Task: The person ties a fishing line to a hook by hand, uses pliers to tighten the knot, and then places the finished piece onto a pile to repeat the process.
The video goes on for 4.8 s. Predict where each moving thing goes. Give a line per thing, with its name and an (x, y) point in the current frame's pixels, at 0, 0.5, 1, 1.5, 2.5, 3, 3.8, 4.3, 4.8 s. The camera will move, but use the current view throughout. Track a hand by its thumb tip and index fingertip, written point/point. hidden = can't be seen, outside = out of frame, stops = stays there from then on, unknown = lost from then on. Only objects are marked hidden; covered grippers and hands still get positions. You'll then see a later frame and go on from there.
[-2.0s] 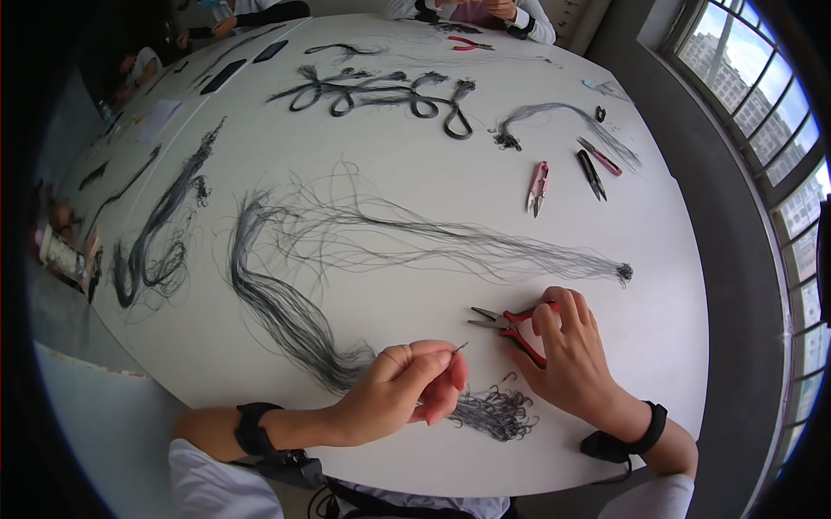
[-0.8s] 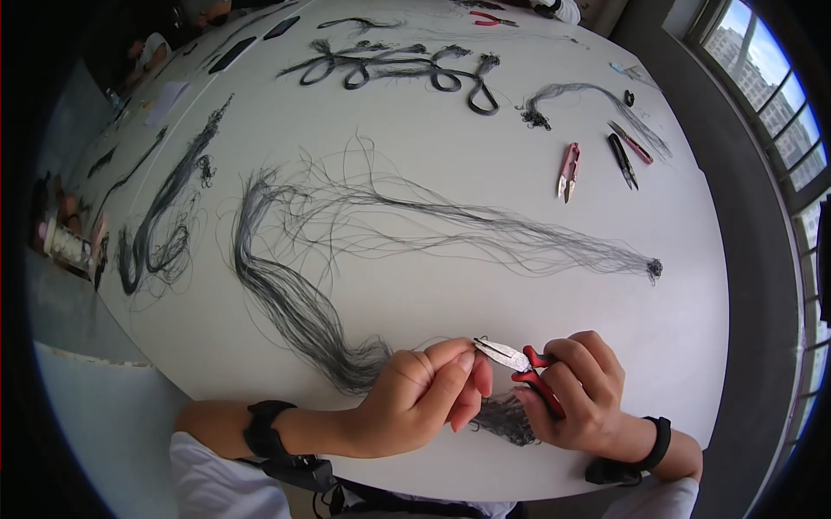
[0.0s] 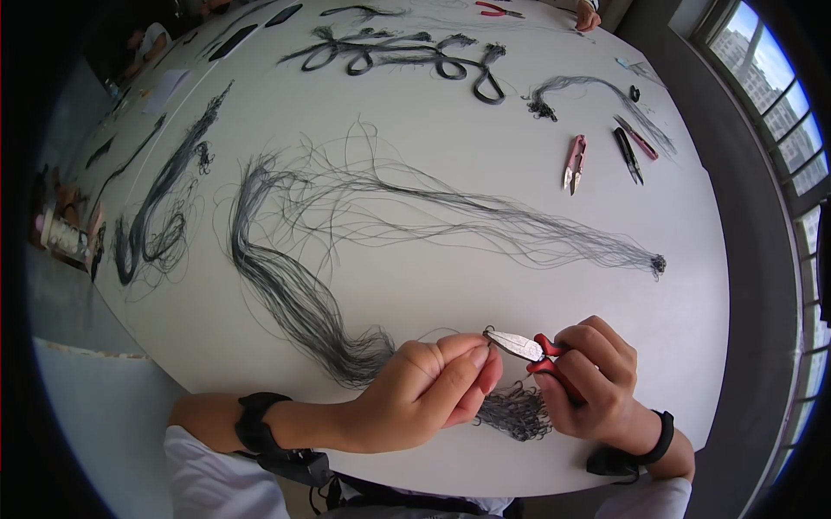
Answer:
red and black pliers: (544, 356) (552, 326) (559, 343) (572, 353) (580, 373) (574, 379) (571, 380) (564, 341) (549, 314)
fishing hook with line: (488, 333) (487, 343) (488, 333) (519, 330) (541, 343) (537, 352) (537, 356) (517, 327) (506, 298)
left hand: (482, 351)/(480, 393) (481, 370)/(472, 409) (473, 350)/(470, 393) (510, 356)/(510, 385) (519, 359)/(509, 404) (515, 377)/(506, 416) (521, 381)/(531, 405) (520, 336)/(517, 378) (506, 304)/(503, 348)
right hand: (536, 375)/(559, 371) (547, 342)/(568, 346) (547, 375)/(567, 352) (564, 379)/(585, 367) (554, 394)/(593, 380) (545, 405)/(596, 394) (546, 401)/(581, 361) (553, 359)/(576, 333) (543, 334)/(560, 314)

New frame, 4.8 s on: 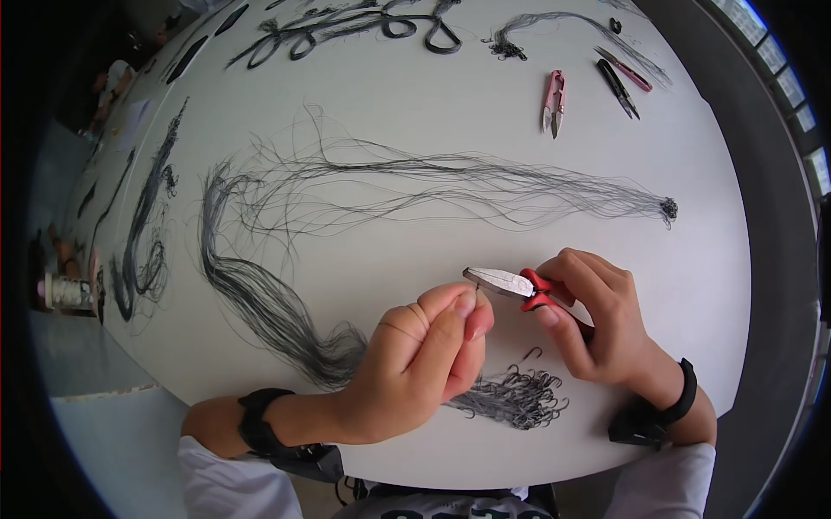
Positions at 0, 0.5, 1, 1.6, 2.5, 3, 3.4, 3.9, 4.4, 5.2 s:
red and black pliers: (534, 289) (537, 295) (517, 298) (520, 306) stops
fishing hook with line: (473, 279) (476, 284) (524, 346) (525, 369) (537, 365) (531, 361) (540, 359) (615, 244) (669, 210) hidden
left hand: (466, 290)/(470, 343) (464, 297)/(468, 354) (504, 364)/(495, 413) (510, 386)/(489, 433) (507, 369)/(531, 354) (492, 358)/(513, 355) (499, 353)/(524, 348) (348, 179)/(425, 174) (271, 131)/(310, 109) (475, 323)/(482, 323)
right hand: (530, 314)/(548, 288) (534, 315)/(547, 291) (523, 320)/(532, 283) (538, 372)/(532, 338) (553, 373)/(547, 371) (552, 370)/(553, 367) (557, 373)/(557, 373) (633, 254)/(631, 258) (673, 208)/(671, 215) (613, 278)/(614, 277)

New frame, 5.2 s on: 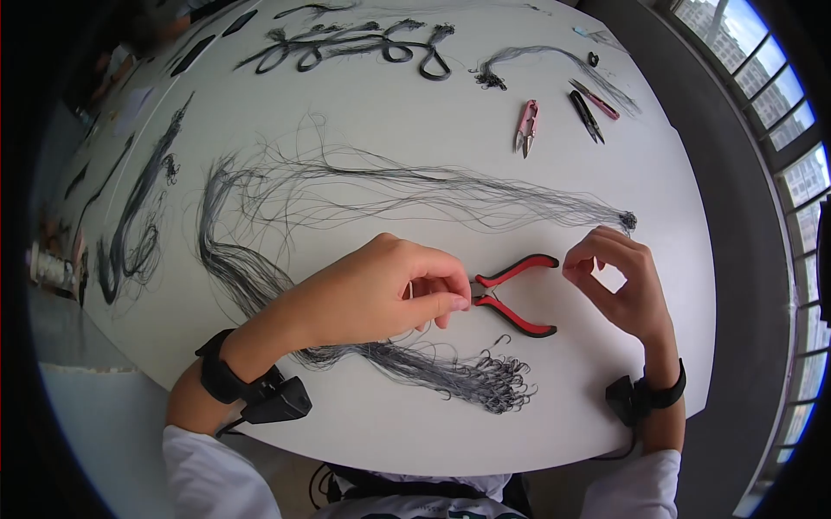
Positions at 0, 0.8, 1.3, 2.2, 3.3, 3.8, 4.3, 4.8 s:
fishing hook with line: (501, 340) (518, 326) (549, 357) (448, 370) (672, 288) (469, 307) (415, 386) (439, 336)
left hand: (454, 298)/(460, 301) (486, 363)/(487, 342) (501, 327)/(498, 325) (282, 56)/(429, 53) (483, 324)/(466, 516) (223, 82)/(400, 190) (337, 143)/(411, 108) (204, 62)/outside
right hand: (573, 270)/(573, 268) (531, 337)/(523, 328) (547, 363)/(536, 380) (467, 382)/(461, 384) (724, 310)/(668, 333) (488, 320)/(477, 320) (434, 403)/(429, 401) (456, 357)/(454, 352)

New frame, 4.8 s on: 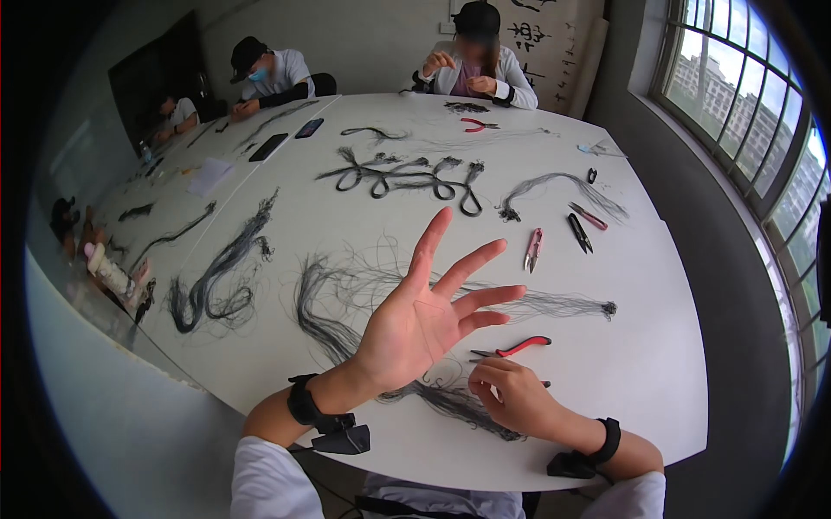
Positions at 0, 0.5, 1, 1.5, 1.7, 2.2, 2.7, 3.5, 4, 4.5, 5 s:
fishing hook with line: (471, 383) (490, 415) (515, 436) (601, 362) (590, 332) (485, 374) (514, 332) (597, 299) (481, 383) (491, 374) (504, 376)
left hand: (417, 249)/(450, 209) (432, 259)/(451, 239) (409, 250)/(417, 229) (515, 389)/(513, 463) (515, 414)/(486, 516) (432, 269)/(473, 230) (509, 400)/(533, 448) (512, 422)/(504, 448) (454, 285)/(494, 274) (449, 284)/(497, 293) (472, 296)/(511, 298)
right hand: (482, 391)/(481, 387) (504, 415)/(496, 419) (534, 430)/(527, 433) (608, 357)/(611, 362) (596, 327)/(598, 332) (494, 377)/(497, 373) (523, 339)/(521, 336) (605, 297)/(603, 300) (494, 389)/(491, 386) (503, 383)/(500, 380) (518, 389)/(518, 387)

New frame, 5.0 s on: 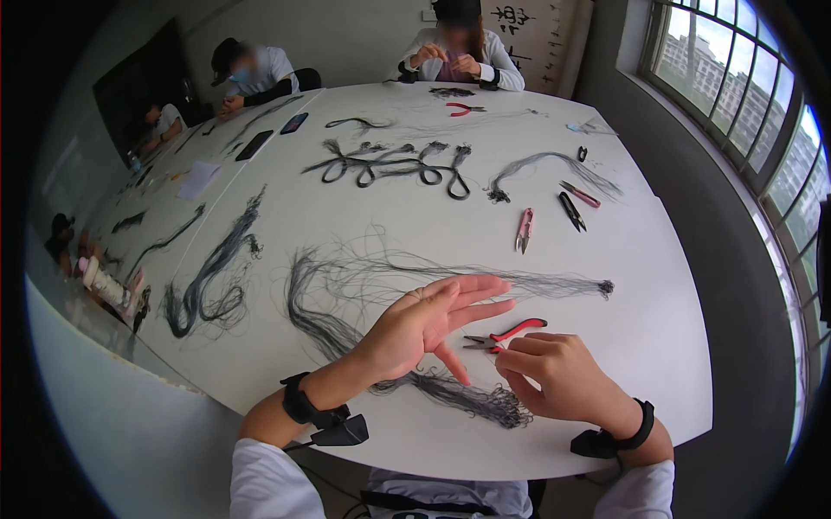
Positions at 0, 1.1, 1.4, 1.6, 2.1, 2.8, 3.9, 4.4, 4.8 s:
red and black pliers: (497, 341) (497, 341) (497, 341) (497, 341) (516, 323) (513, 338) stops
fishing hook with line: (497, 362) (496, 351) (488, 340) (479, 324) (470, 313) (473, 318) stops
left hand: (456, 279)/(499, 279) (489, 357)/(497, 375) (482, 351)/(491, 368) (468, 334)/(479, 352) (462, 320)/(473, 338) (468, 329)/(473, 340) (471, 334)/(479, 350) (469, 329)/(480, 345) (465, 336)/(482, 336)
right hand: (513, 375)/(512, 372) (512, 354)/(510, 344) (510, 349)/(510, 332) (520, 358)/(519, 333) (519, 346)/(524, 330) (513, 351)/(522, 338) (510, 355)/(528, 348) stops

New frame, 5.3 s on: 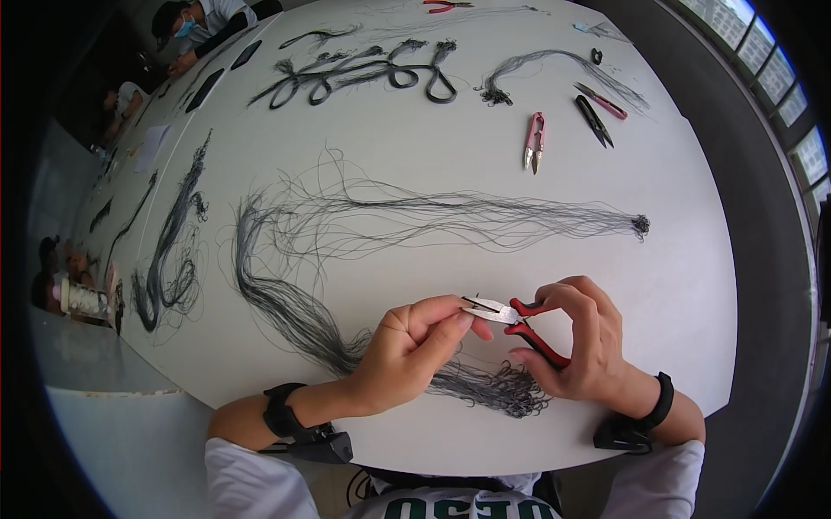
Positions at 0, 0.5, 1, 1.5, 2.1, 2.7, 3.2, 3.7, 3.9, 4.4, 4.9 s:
red and black pliers: (521, 319) (523, 325) (526, 315) (583, 250) (529, 314) (524, 326) (531, 305) (523, 342) (526, 341) (525, 321) (518, 337)
fishing hook with line: (474, 300) (477, 304) (475, 303) (471, 313) (468, 302) (469, 314) (476, 322) (497, 354) (498, 358) (464, 305) (474, 322)
left hand: (463, 318)/(489, 329) (470, 316)/(491, 335) (468, 315)/(485, 342) (455, 323)/(467, 350) (454, 315)/(472, 335) (455, 320)/(471, 338) (458, 324)/(475, 351) (483, 365)/(490, 385) (485, 370)/(488, 393) (452, 325)/(472, 337) (468, 340)/(476, 366)
right hand: (513, 348)/(543, 312) (518, 344)/(532, 316) (521, 335)/(535, 310) (579, 263)/(583, 249) (528, 334)/(538, 298) (526, 337)/(536, 310) (521, 337)/(527, 298) (510, 365)/(499, 337) (514, 365)/(502, 335) (510, 344)/(529, 302) (505, 357)/(524, 315)

